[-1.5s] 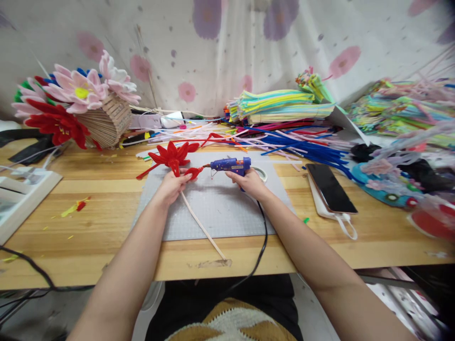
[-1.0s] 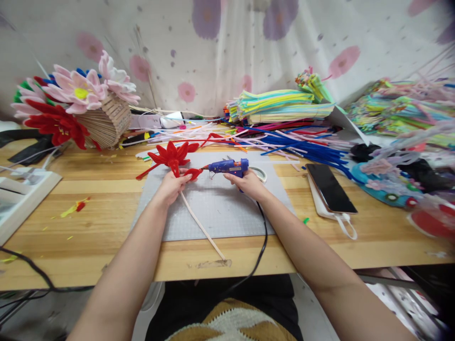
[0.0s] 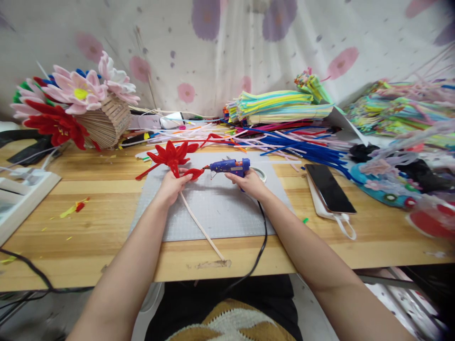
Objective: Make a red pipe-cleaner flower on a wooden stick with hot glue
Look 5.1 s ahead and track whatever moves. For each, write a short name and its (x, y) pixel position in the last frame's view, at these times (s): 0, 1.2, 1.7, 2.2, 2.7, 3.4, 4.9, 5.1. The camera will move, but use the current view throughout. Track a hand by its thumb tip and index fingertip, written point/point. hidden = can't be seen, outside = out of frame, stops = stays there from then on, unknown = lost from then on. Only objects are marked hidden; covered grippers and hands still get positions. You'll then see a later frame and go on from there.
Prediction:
red pipe-cleaner flower on wooden stick: (173, 159) (174, 160) (173, 159) (172, 160) (176, 158) (178, 152) (192, 162) (193, 162)
blue hot glue gun: (233, 168) (233, 168) (277, 154) (276, 161) stops
red pipe-cleaner petal: (193, 173) (194, 173) (194, 170) (190, 168) (196, 168) (235, 156) (223, 159) (220, 161)
left hand: (163, 173)/(157, 169) (162, 174)/(158, 170) (161, 173)/(157, 168) (158, 172)/(156, 166) (162, 171)/(159, 166) (140, 156)/(156, 160) (157, 164)/(167, 172) (157, 164)/(168, 173)
right hand: (193, 171)/(197, 176) (193, 172)/(196, 176) (231, 157)/(235, 159) (235, 168)/(245, 166) (178, 184)/(176, 173) (200, 153)/(197, 152) (183, 163)/(189, 158) (179, 164)/(186, 158)

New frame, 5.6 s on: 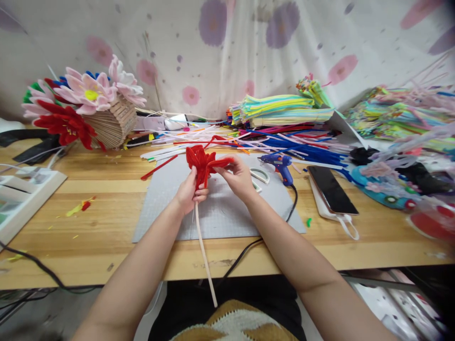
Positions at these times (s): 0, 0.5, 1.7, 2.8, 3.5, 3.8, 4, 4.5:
red pipe-cleaner flower on wooden stick: (199, 162) (200, 162) (200, 162) (207, 160) (207, 161) (211, 166) stops
left hand: (164, 161)/(176, 176) (167, 162)/(177, 177) (173, 168)/(177, 182) (179, 169)/(179, 170) (174, 170)/(169, 169) (175, 175)/(175, 173) (174, 173)/(174, 175) (174, 174)/(173, 177)
right hand: (182, 165)/(184, 161) (179, 167)/(180, 163) (179, 169)/(179, 167) (179, 172)/(191, 147) (179, 169)/(189, 153) (181, 171)/(186, 157) (183, 170)/(186, 160) (186, 167)/(189, 163)

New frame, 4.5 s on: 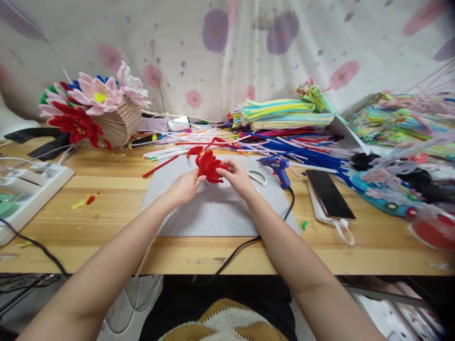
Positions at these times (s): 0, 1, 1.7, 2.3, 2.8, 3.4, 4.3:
red pipe-cleaner flower on wooden stick: (208, 167) (200, 164) (213, 163) (225, 162) (219, 162) (198, 155) (196, 156)
left hand: (172, 174)/(172, 176) (162, 171)/(160, 169) unknown
right hand: (183, 168)/(187, 164) (190, 168)/(189, 165) (180, 172)/(180, 177) (190, 162)/(190, 173) (187, 164)/(184, 172) (183, 169)/(177, 169) (182, 171)/(178, 172)

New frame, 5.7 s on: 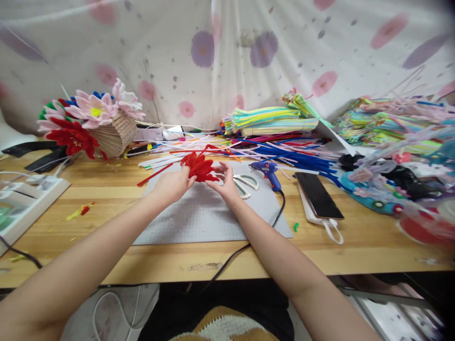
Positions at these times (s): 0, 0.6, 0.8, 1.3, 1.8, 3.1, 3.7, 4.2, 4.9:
red pipe-cleaner flower on wooden stick: (198, 169) (188, 182) (190, 188) (194, 185) (193, 185) (177, 160) (175, 166) (160, 163) (161, 163)
left hand: (161, 176)/(153, 172) (148, 188)/(145, 184) (149, 194)/(148, 188) (153, 190)/(153, 184) (151, 184)/(153, 187) (145, 166)/(148, 166) (144, 168)/(147, 171) (137, 168)/(138, 166) (136, 168)/(141, 166)
right hand: (174, 179)/(186, 160) (188, 167)/(174, 177) (186, 168)/(173, 173) (182, 168)/(170, 181) (177, 172)/(167, 183) (191, 164)/(186, 172) (181, 170)/(181, 178) (160, 165)/(162, 156) (157, 165)/(159, 157)

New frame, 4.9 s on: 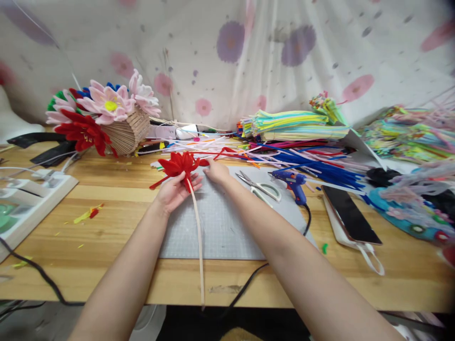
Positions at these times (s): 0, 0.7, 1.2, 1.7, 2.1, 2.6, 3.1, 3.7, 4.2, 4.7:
red pipe-cleaner flower on wooden stick: (181, 168) (184, 168) (194, 174) (202, 179) (199, 177) (194, 174) (187, 174) (183, 174) stops
red pipe-cleaner petal: (203, 163) (229, 164) (225, 175) (220, 179) (226, 187) (212, 191) (208, 190) (204, 184) stops
left hand: (152, 171)/(159, 169) (154, 172)/(158, 172) (167, 180)/(173, 178) (182, 187)/(182, 187) (177, 180)/(179, 182) (181, 181)/(177, 184) (174, 179)/(174, 180) (173, 178)/(168, 179) (175, 180)/(167, 180) (176, 181)/(169, 181)
right hand: (171, 167)/(174, 159) (198, 163)/(198, 157) (198, 177)/(195, 175) (188, 179)/(188, 180) (193, 186)/(193, 180) (177, 182)/(182, 179) (181, 184)/(179, 189) (179, 182)/(181, 186) (204, 176)/(201, 179) (254, 187)/(264, 188)

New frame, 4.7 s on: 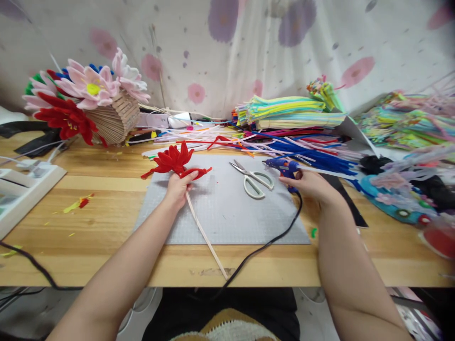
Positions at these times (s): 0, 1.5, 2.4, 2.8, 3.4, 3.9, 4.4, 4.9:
blue hot glue gun: (285, 169) (240, 176) stops
right hand: (246, 175)/(257, 175) (197, 176)/(200, 183) (196, 176)/(201, 182) (196, 176)/(200, 183) (196, 176)/(202, 183) (197, 176)/(204, 184) stops

